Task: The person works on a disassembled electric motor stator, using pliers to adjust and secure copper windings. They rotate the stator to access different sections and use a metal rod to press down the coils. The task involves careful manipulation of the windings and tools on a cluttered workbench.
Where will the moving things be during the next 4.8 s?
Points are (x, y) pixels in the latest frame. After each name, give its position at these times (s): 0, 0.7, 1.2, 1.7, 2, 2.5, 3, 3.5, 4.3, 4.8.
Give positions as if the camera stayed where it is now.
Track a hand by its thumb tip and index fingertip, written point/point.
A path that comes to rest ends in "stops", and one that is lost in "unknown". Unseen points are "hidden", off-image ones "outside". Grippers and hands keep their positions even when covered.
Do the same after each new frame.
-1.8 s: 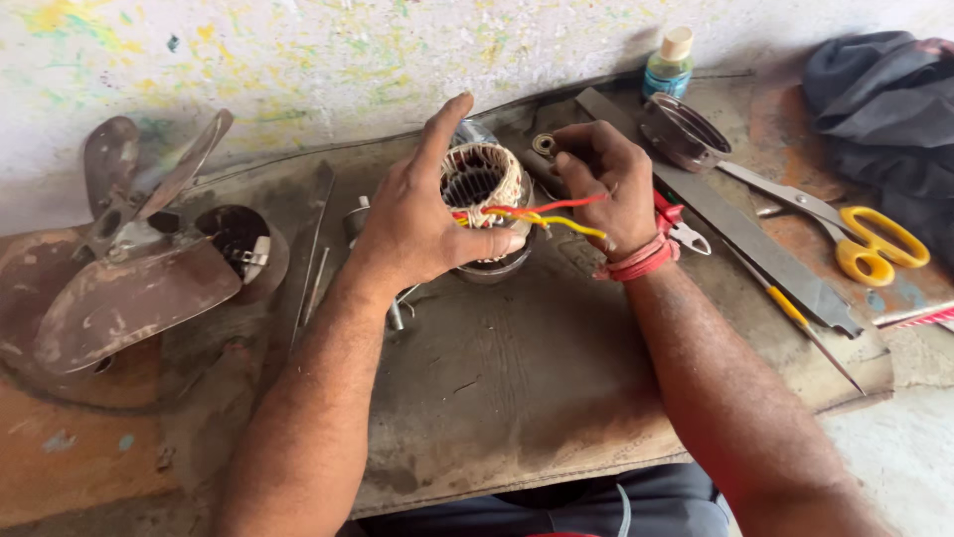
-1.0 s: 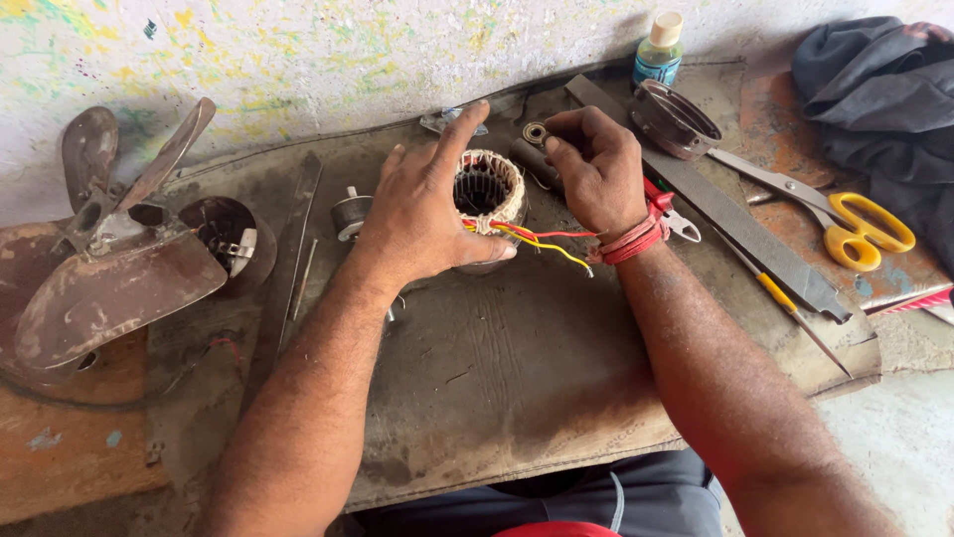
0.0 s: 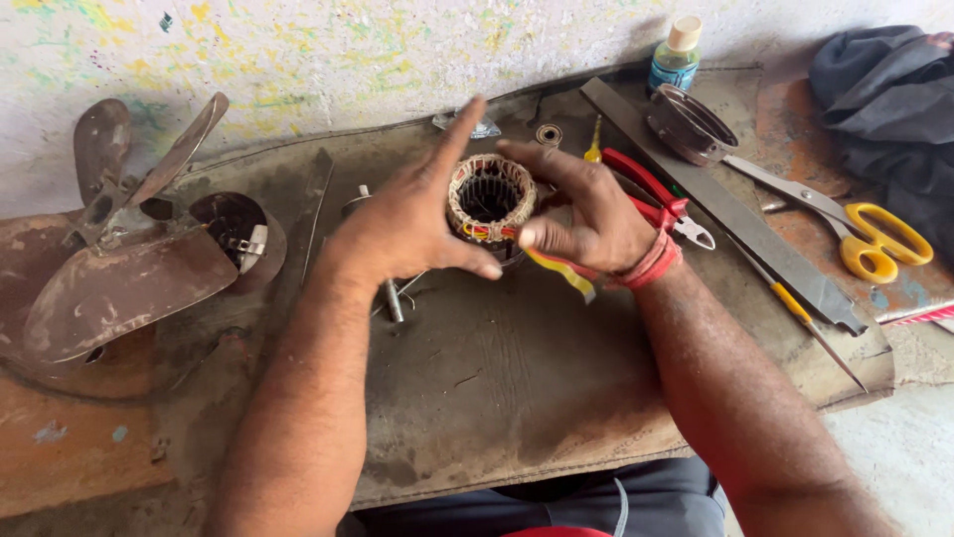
copper-wound motor stator: (490, 200) (473, 181) (471, 168) (483, 168) (482, 167) (500, 165) (503, 160) (537, 150) (539, 150) (530, 148)
deep brown motor housing cup: (492, 251) (429, 171) (428, 166) (440, 166) (443, 169) (464, 166) (466, 163) (479, 162) (479, 157) (469, 154)
left hand: (500, 277)/(476, 91) (461, 230)/(445, 107) (450, 227)/(432, 104) (454, 230)/(447, 99) (467, 238)/(453, 100) (477, 225)/(470, 100) (482, 222)/(478, 100) (516, 248)/(471, 76) (516, 228)/(475, 99) (497, 224)/(463, 84)
right hand: (525, 242)/(511, 150) (504, 222)/(504, 191) (479, 254)/(491, 136) (465, 237)/(500, 97) (465, 236)/(491, 97) (482, 217)/(504, 109) (487, 215)/(510, 108) (534, 188)/(533, 111) (531, 190)/(536, 110) (523, 200)/(530, 107)

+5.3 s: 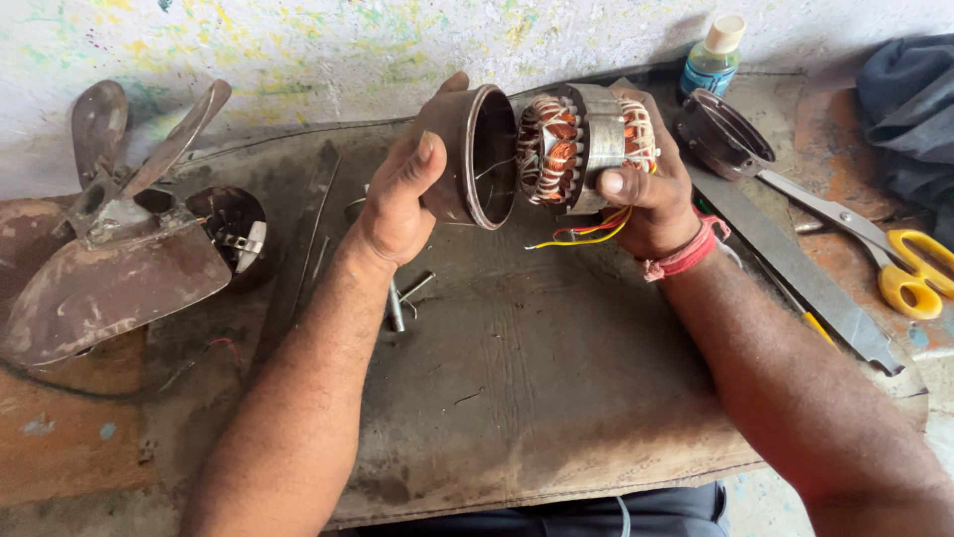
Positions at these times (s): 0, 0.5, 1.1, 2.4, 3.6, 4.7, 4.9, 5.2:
copper-wound motor stator: (586, 148) (578, 157) (550, 166) (555, 179) (550, 176) (539, 188) (530, 200) (521, 219)
deep brown motor housing cup: (474, 157) (469, 154) (472, 169) (488, 176) (483, 168) (471, 173) (483, 150) (490, 145)
left hand: (428, 143)/(463, 83) (409, 120)/(480, 102) (443, 129)/(477, 104) (477, 146)/(488, 103) (524, 218)/(488, 109) (452, 168)/(508, 135) (449, 153)/(504, 143) (439, 166)/(521, 126)
right hand: (609, 177)/(591, 98) (575, 216)/(599, 103) (540, 243)/(586, 124) (521, 256)/(572, 128) (532, 252)/(571, 135) (510, 285)/(592, 116) (496, 259)/(578, 131) (508, 251)/(553, 168)

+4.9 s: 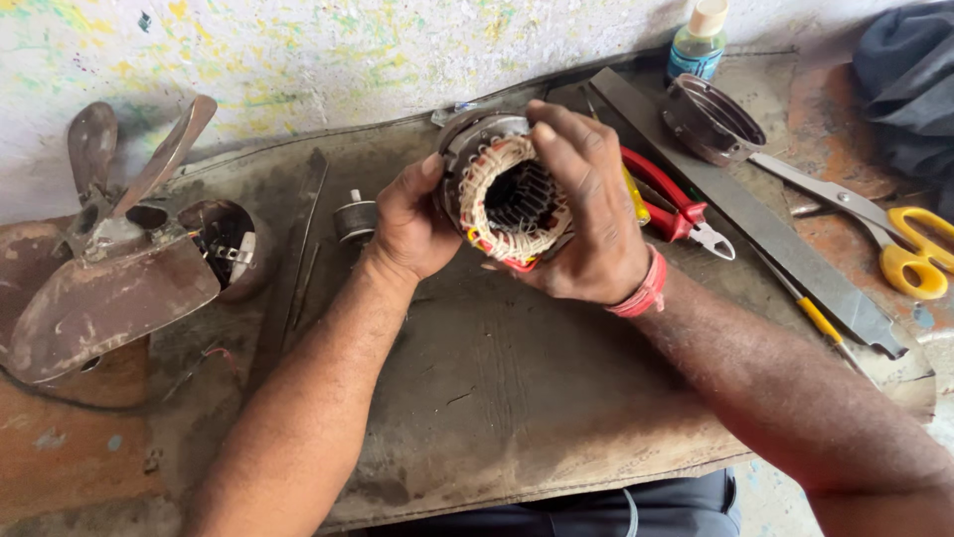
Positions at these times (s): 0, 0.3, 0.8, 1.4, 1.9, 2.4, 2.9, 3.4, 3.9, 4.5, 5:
copper-wound motor stator: (510, 194) (500, 213) (499, 220) (521, 188) (523, 189) (523, 189) (506, 203) (509, 200) (506, 203) (522, 191) (530, 187)
deep brown motor housing cup: (465, 146) (467, 141) (474, 141) (466, 166) (462, 172) (463, 171) (476, 147) (467, 153) (475, 151) (477, 157) (478, 162)
left hand: (430, 151)/(487, 138) (415, 164)/(499, 120) (429, 169)/(505, 125) (447, 134)/(502, 126) (453, 128)/(504, 132) (449, 134)/(500, 133) (433, 132)/(507, 133) (434, 131)/(505, 126) (439, 127)/(502, 137) (440, 127)/(509, 138) (447, 131)/(514, 132)
right hand: (478, 253)/(543, 123) (492, 245)/(523, 160) (488, 246)/(515, 176) (487, 262)/(552, 126) (488, 260)/(555, 127) (487, 254)/(552, 124) (472, 272)/(549, 124) (480, 275)/(550, 118) (470, 256)/(527, 137) (483, 267)/(548, 129) (494, 269)/(561, 120)

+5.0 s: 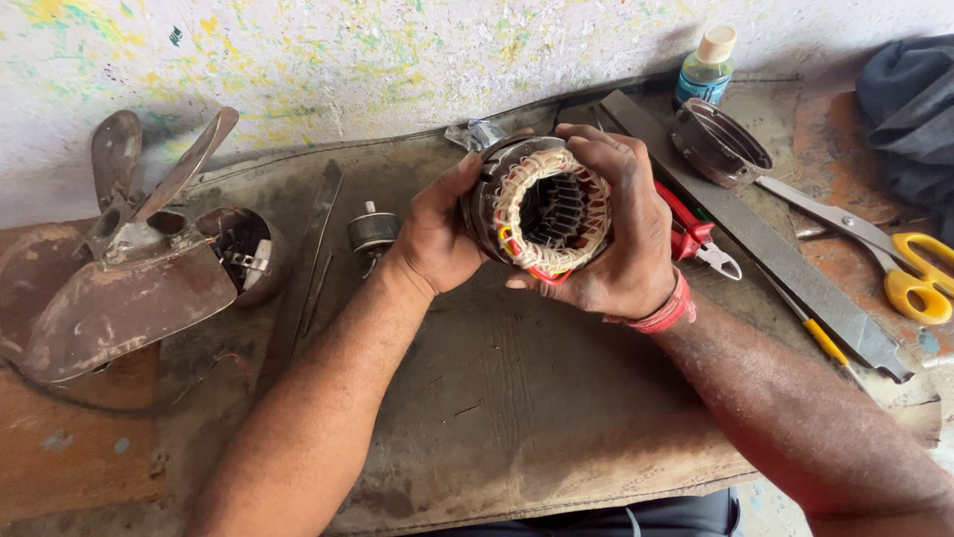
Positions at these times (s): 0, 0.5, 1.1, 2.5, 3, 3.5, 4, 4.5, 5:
copper-wound motor stator: (547, 206) (577, 180) (627, 122) (534, 279) (534, 260) (521, 260) (515, 268) (521, 264) (519, 260)
deep brown motor housing cup: (495, 179) (489, 178) (482, 167) (467, 161) stops
red-handled pliers: (692, 234) (692, 234) (692, 234) (692, 234) (692, 234) (692, 234) (692, 234) (654, 233) (688, 265)
small yellow tester screwdriver: hidden hidden hidden hidden (637, 222) (629, 217) (621, 212) (614, 207) (614, 207)
left hand: (468, 149)/(531, 151) (458, 135)/(504, 147) (468, 155)/(427, 134) (524, 237)/(494, 222) (562, 317)/(492, 193) (539, 322)/(507, 195) (540, 319)/(517, 222) stops
right hand: (509, 284)/(581, 143) (548, 264)/(630, 117) (705, 120)/(651, 65) (551, 248)/(548, 230) (636, 163)/(614, 170) (562, 133)/(562, 209) (518, 149)/(542, 225) (662, 268)/(680, 238) (715, 281)/(729, 268)

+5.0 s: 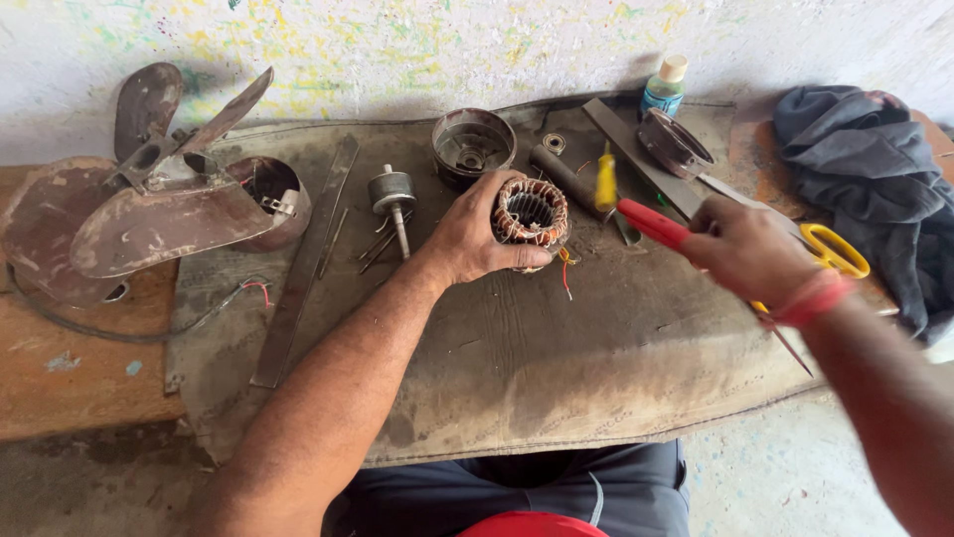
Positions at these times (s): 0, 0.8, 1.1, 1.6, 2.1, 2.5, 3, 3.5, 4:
red-handled pliers: (663, 231) (605, 169) (648, 139) (628, 128) (623, 118) (579, 182) (625, 133) (588, 162) (592, 159)
left hand: (547, 263)/(526, 185) (548, 259)/(528, 191) (547, 257)/(526, 187) (545, 258)/(525, 186) (545, 256)/(514, 164) (545, 254)/(514, 166) (544, 255)/(514, 168) (543, 276)/(520, 164) (541, 277)/(521, 165)
right hand: (684, 246)/(693, 239) (606, 208)/(609, 192) (633, 169)/(643, 144) (610, 157)/(638, 157) (605, 157)/(622, 151) (588, 214)/(610, 201) (626, 167)/(638, 162) (589, 212)/(609, 205) (588, 186)/(580, 158)

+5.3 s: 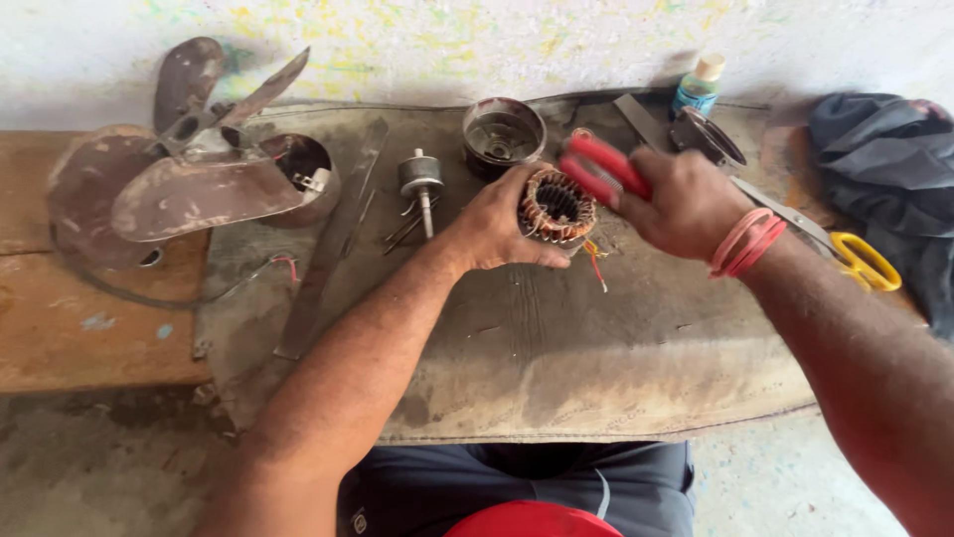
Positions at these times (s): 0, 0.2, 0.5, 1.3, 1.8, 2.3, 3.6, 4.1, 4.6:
red-handled pliers: (608, 172) (635, 129) (611, 138) (672, 228) (671, 221) (673, 141) (629, 169) (642, 159) (659, 145)
left hand: (559, 265)/(550, 168) (564, 263)/(554, 168) (563, 266)/(553, 167) (568, 204)/(577, 172) (535, 204)/(521, 219) (579, 252)/(530, 168) (575, 251)/(537, 173) (576, 267)/(540, 174) (571, 271)/(528, 174)
right hand: (611, 201)/(634, 194) (626, 146)/(644, 161) (611, 157)/(617, 132) (656, 244)/(659, 233) (653, 256)/(670, 207) (673, 186)/(714, 100) (631, 216)/(643, 142) (655, 196)/(693, 119) (648, 216)/(689, 138)

